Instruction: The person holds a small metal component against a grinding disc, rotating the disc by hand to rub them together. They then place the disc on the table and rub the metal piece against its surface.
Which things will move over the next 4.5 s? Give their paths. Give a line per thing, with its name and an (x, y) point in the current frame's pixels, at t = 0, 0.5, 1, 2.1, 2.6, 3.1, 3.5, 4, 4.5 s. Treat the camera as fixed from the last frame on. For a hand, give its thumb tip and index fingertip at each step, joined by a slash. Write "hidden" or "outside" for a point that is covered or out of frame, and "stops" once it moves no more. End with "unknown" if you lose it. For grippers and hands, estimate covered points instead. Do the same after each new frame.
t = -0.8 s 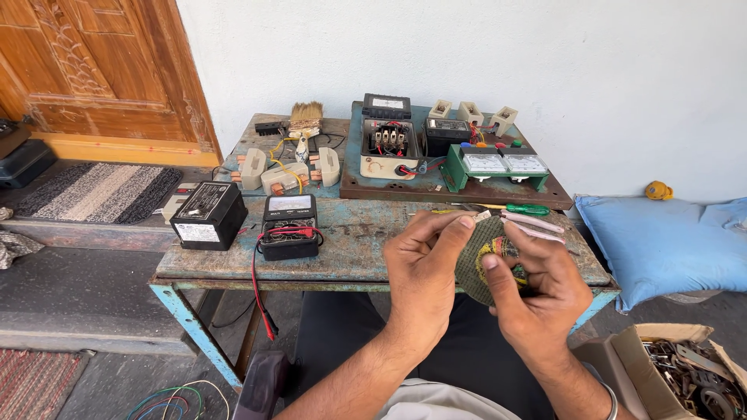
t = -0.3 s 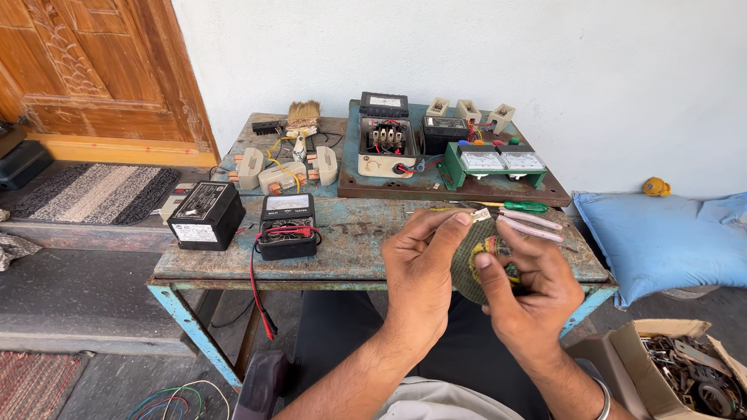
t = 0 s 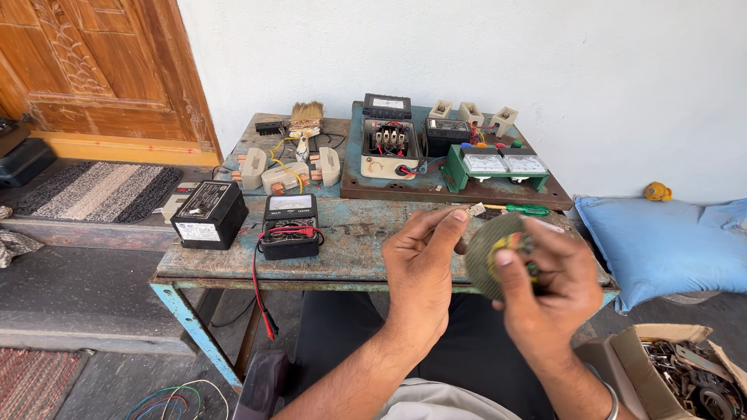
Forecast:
green grinding disc with yellow label: (504, 255) (516, 227) (539, 220) (514, 219) (499, 241) (510, 218) (513, 224) (497, 245) (508, 225)
left hand: (460, 221)/(466, 213) (469, 229)/(480, 223) (475, 228)/(481, 227) (467, 227)/(471, 223) (461, 222)/(466, 215) (461, 224)/(466, 218) stops
right hand: (509, 250)/(532, 223) (509, 223)/(547, 184) (531, 216)/(568, 165) (507, 216)/(539, 167) (486, 239)/(518, 184) (501, 217)/(534, 167) (505, 221)/(540, 169) (486, 246)/(512, 193) (497, 221)/(524, 167)

